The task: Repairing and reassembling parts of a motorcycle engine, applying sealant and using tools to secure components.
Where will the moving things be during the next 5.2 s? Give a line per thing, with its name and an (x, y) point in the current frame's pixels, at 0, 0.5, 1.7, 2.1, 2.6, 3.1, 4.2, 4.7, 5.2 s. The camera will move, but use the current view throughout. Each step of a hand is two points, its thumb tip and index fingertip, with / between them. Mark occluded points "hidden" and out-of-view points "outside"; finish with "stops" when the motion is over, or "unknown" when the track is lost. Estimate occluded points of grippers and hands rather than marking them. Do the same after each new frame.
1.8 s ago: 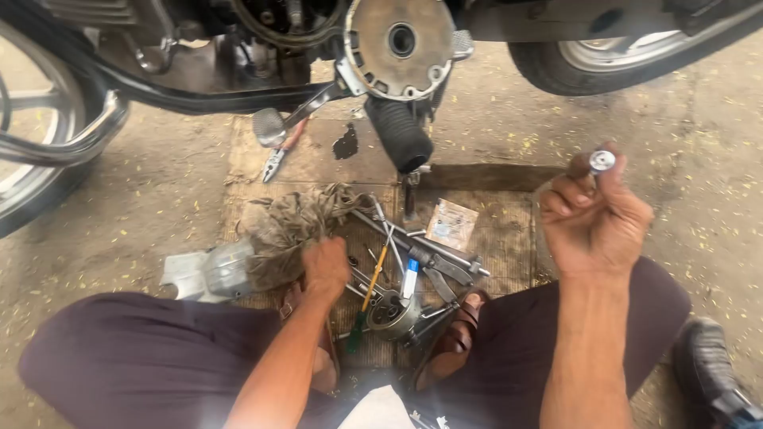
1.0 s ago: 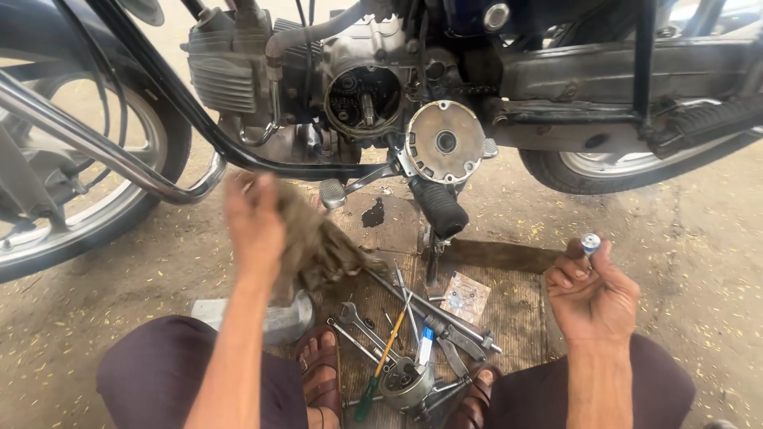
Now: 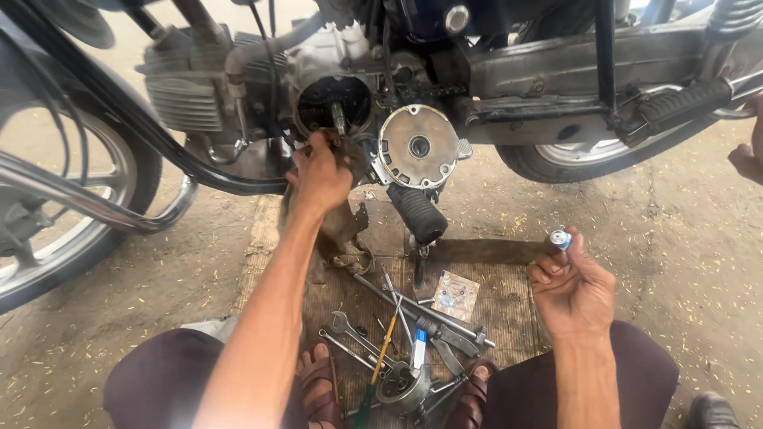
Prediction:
dirty brown rag: (336, 220) (339, 226) (345, 222) (344, 222) (345, 224) (349, 223) (343, 203) (239, 243) (253, 313)
blue and white sealant tube: (560, 241) (571, 248) (559, 251) (565, 251) (567, 253) (563, 252) (576, 245) (546, 234) (613, 237)
left hand: (342, 160)/(318, 134) (323, 190)/(318, 166) (326, 162)/(341, 133) (329, 161)/(350, 138) (325, 163)/(336, 147) (337, 183)/(344, 140) (322, 80)/(318, 81) (194, 202)/(188, 201) (399, 340)/(393, 325)
right hand: (581, 238)/(574, 232) (591, 246)/(584, 241) (581, 249)/(573, 243) (589, 250)/(580, 243) (590, 250)/(583, 245) (588, 248)/(579, 245) (602, 244)/(590, 235) (559, 232)/(552, 235) (632, 235)/(620, 238)

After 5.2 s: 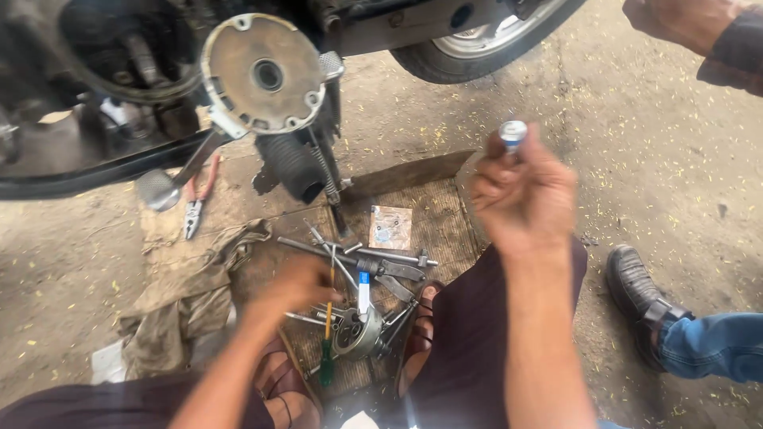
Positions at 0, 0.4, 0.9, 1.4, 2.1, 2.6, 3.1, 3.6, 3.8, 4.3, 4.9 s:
blue and white sealant tube: (513, 136) (572, 158) (562, 150) (502, 158) (173, 126) (187, 109) (190, 110) (174, 121) (201, 210) (314, 308) (322, 291)
left hand: (336, 300)/(328, 286) (387, 247)/(388, 240) (379, 246)/(378, 243) (355, 334)/(356, 325) (115, 215)/(111, 215) (111, 216)/(107, 214) (119, 217)/(119, 216) (113, 215)/(115, 210) (111, 189)/(114, 184) (173, 97)/(174, 102) (163, 94)/(148, 86)
right hand: (531, 128)/(519, 135) (588, 155)/(581, 147) (580, 149)/(574, 141) (512, 172)/(521, 157) (169, 130)/(186, 122) (181, 113)/(198, 109) (185, 115)/(205, 112) (176, 131)/(194, 125) (201, 229)/(222, 213) (317, 309)/(329, 302) (326, 298)/(335, 288)

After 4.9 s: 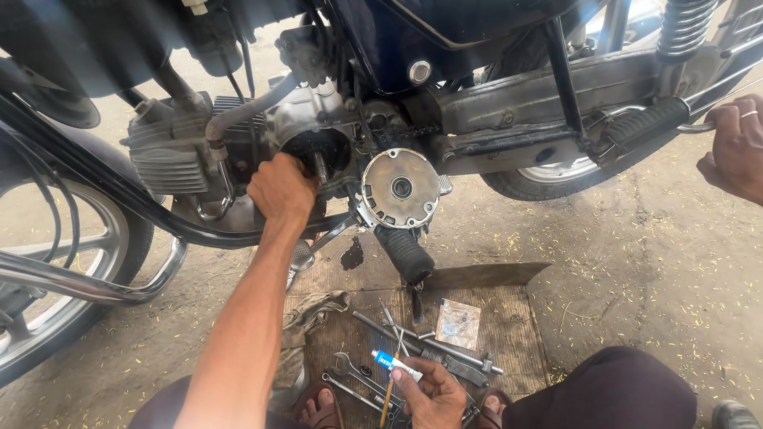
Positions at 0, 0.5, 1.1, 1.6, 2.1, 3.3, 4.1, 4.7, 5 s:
blue and white sealant tube: (395, 363) (395, 365) (395, 366) (395, 365) (418, 361) (648, 282) (401, 242) (317, 152) (317, 145)
left hand: (310, 178)/(302, 172) (304, 178)/(300, 174) (315, 180)/(303, 174) (301, 183)/(292, 181) (278, 230)/(280, 256) (452, 326)/(450, 325) (322, 284)/(325, 268) (278, 278)/(277, 269) (276, 279)/(277, 269)
right hand: (398, 371)/(407, 363) (399, 372)/(406, 363) (398, 374)/(406, 365) (399, 373)/(406, 365) (427, 376)/(429, 363) (662, 294)/(661, 288) (410, 252)/(419, 234) (314, 153)/(324, 144) (314, 147)/(325, 140)

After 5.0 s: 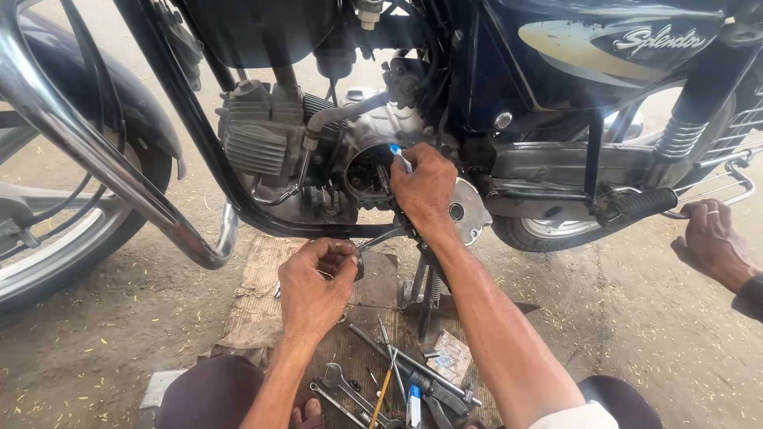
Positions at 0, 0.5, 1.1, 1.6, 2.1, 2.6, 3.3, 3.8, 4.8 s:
blue and white sealant tube: (401, 157) (399, 158) (416, 169) (538, 284) (543, 288) (549, 288) (553, 289) (556, 283) (374, 208)
left hand: (350, 262)/(351, 254) (350, 264)/(352, 256) (353, 237)/(352, 229) (383, 152)/(378, 149) (388, 153)/(382, 152) (377, 151)/(373, 154) (377, 151)/(371, 154) (353, 208)/(346, 209) (330, 251)/(315, 242)
right hand: (398, 158)/(408, 155) (398, 158)/(406, 158) (417, 173)/(425, 168) (544, 291)/(548, 287) (548, 296)/(554, 290) (554, 297)/(558, 291) (558, 297)/(562, 291) (563, 288)/(563, 276) (372, 207)/(384, 203)

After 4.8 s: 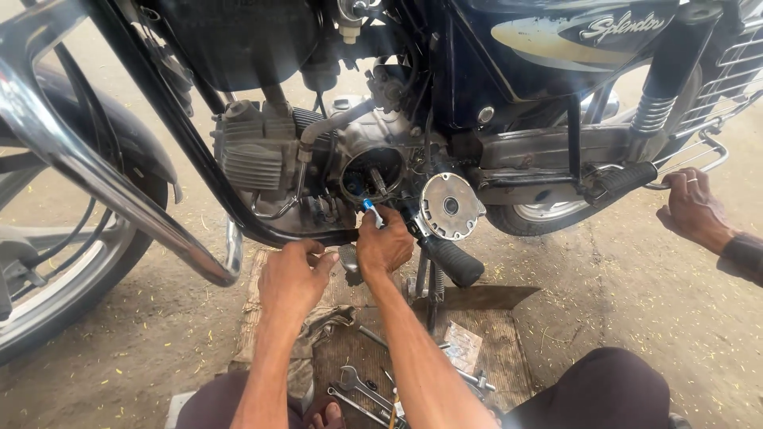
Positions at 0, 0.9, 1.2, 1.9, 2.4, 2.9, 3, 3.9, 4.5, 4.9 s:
blue and white sealant tube: (372, 211) (376, 204) (377, 204) (373, 208) (370, 206) (368, 206) (367, 206) (391, 171) (392, 166) (392, 164)
right hand: (370, 211)/(381, 205) (374, 205)/(383, 209) (374, 205)/(383, 210) (370, 209)/(380, 212) (368, 210)/(375, 211) (364, 211)/(370, 211) (363, 211)/(369, 211) (388, 172)/(397, 174) (388, 163)/(397, 166) (387, 163)/(396, 165)

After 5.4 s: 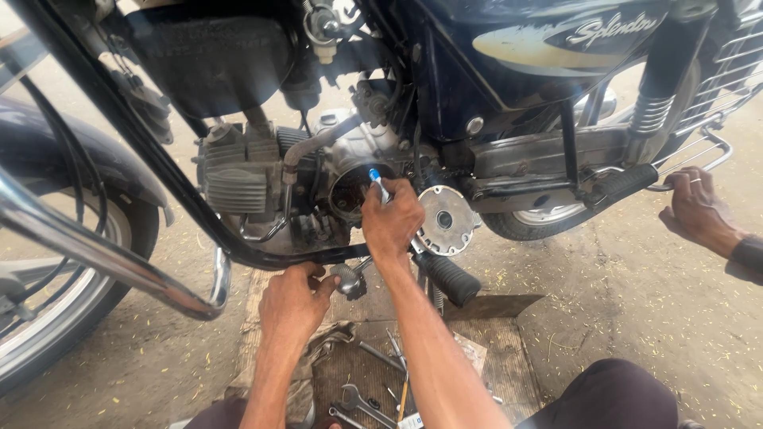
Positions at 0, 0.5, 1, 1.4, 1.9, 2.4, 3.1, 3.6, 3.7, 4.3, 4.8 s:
blue and white sealant tube: (378, 184) (377, 179) (367, 186) (364, 265) (356, 312) (375, 317) (372, 325) (401, 349) (410, 352) (413, 353) (419, 356)
left hand: (337, 279)/(321, 274) (340, 281)/(323, 276) (341, 279)/(324, 275) (342, 274)/(347, 278) (359, 309)/(361, 306) (381, 330)/(379, 319) (379, 338)/(374, 332) (410, 359)/(408, 344) (419, 363)/(418, 347) stops
right hand: (377, 184)/(385, 182) (372, 177)/(380, 179) (365, 187)/(370, 184) (369, 274)/(377, 271) (523, 308)/(523, 303) (393, 388)/(384, 383) (390, 410)/(393, 396) (441, 356)/(429, 339) (446, 354)/(442, 343) (438, 361)/(434, 348) (443, 359)/(439, 342)

